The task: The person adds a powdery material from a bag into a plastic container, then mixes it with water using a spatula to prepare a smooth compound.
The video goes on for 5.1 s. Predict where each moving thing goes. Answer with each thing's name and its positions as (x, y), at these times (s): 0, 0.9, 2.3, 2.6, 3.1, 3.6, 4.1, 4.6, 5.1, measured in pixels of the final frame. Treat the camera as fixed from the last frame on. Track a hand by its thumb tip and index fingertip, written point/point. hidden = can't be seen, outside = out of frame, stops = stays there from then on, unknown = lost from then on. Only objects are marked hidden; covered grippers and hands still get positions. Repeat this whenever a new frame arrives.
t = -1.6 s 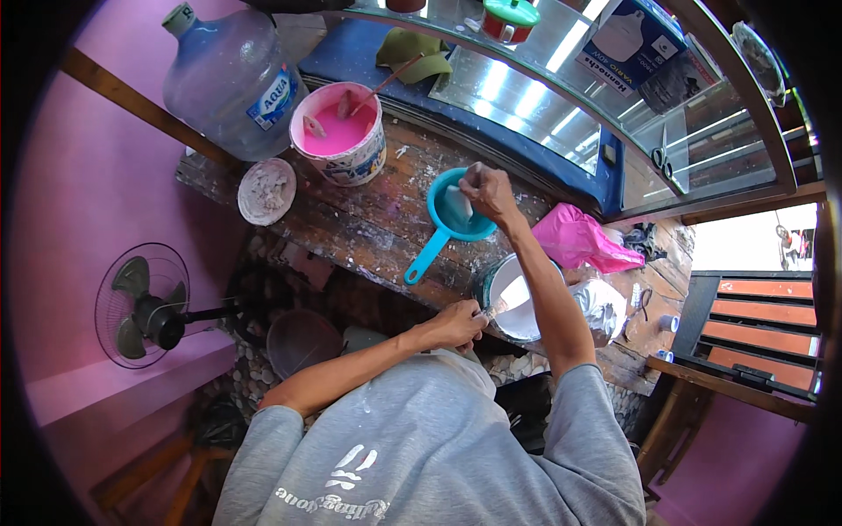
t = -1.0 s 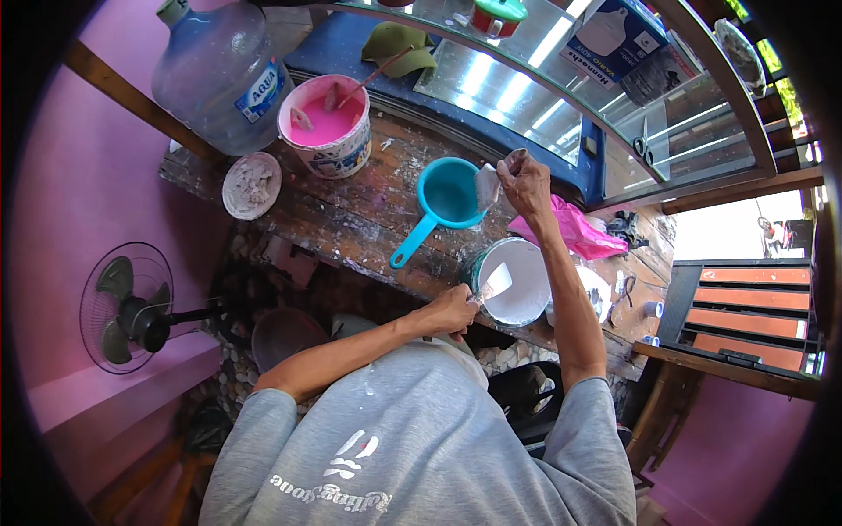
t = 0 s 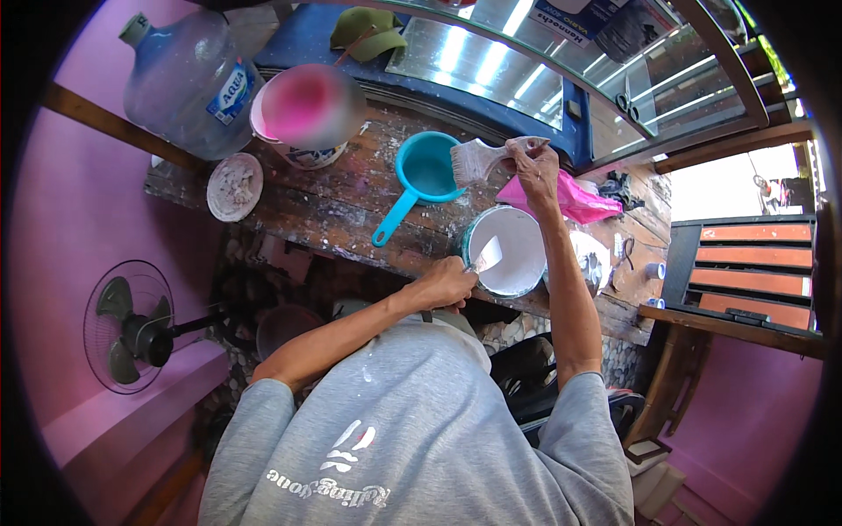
wide paint-stained brush: (493, 156) (486, 160) (491, 162) (514, 148) (504, 155) (481, 167) (570, 188) (573, 276) (574, 282)
left hand: (473, 276)/(464, 287) (490, 268)/(480, 259) (437, 207)/(404, 141) (437, 203)/(403, 141) (438, 204)/(403, 140) (439, 206)/(402, 142) (445, 203)/(421, 145) (482, 279)/(471, 264) (467, 261)/(462, 249)
right hand: (510, 141)/(510, 145) (510, 148)/(510, 154) (505, 150)/(510, 159) (537, 136)/(533, 146) (511, 152)/(515, 154) (495, 158)/(492, 161) (604, 207)/(596, 199) (595, 293)/(592, 284) (602, 289)/(598, 286)

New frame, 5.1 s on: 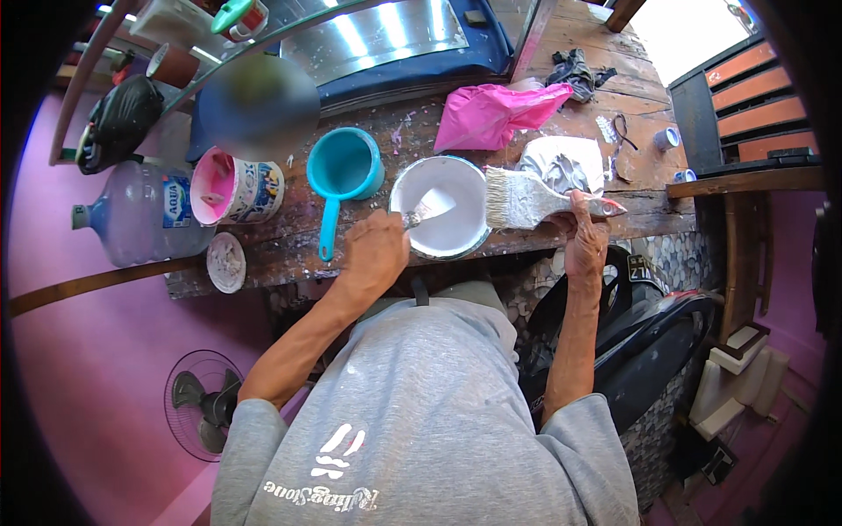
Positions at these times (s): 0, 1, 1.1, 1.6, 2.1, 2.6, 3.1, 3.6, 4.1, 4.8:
wide paint-stained brush: (542, 201) (494, 196) (501, 200) (470, 214) (486, 195) (481, 196) (483, 196) (485, 199) (514, 202) (524, 207)
metal putty knife: (417, 216) (398, 244) (391, 240) (396, 244) (380, 234) (315, 191) (335, 178) (315, 183) stops
left hand: (404, 237)/(393, 228) (370, 272)/(359, 261) (370, 265)/(361, 266) (371, 255)/(370, 277) (346, 260)/(349, 279) (285, 206)/(291, 220) (325, 175)/(320, 180) (300, 184)/(285, 199) (378, 201)/(386, 213) (401, 208)/(399, 225)
right hand: (580, 195)/(575, 193) (504, 182)/(506, 185) (520, 188)/(521, 190) (491, 202)/(491, 201) (499, 181)/(500, 184) (486, 186)/(493, 189) (489, 191)/(494, 195) (506, 192)/(507, 190) (550, 195)/(549, 194) (551, 194)/(549, 201)

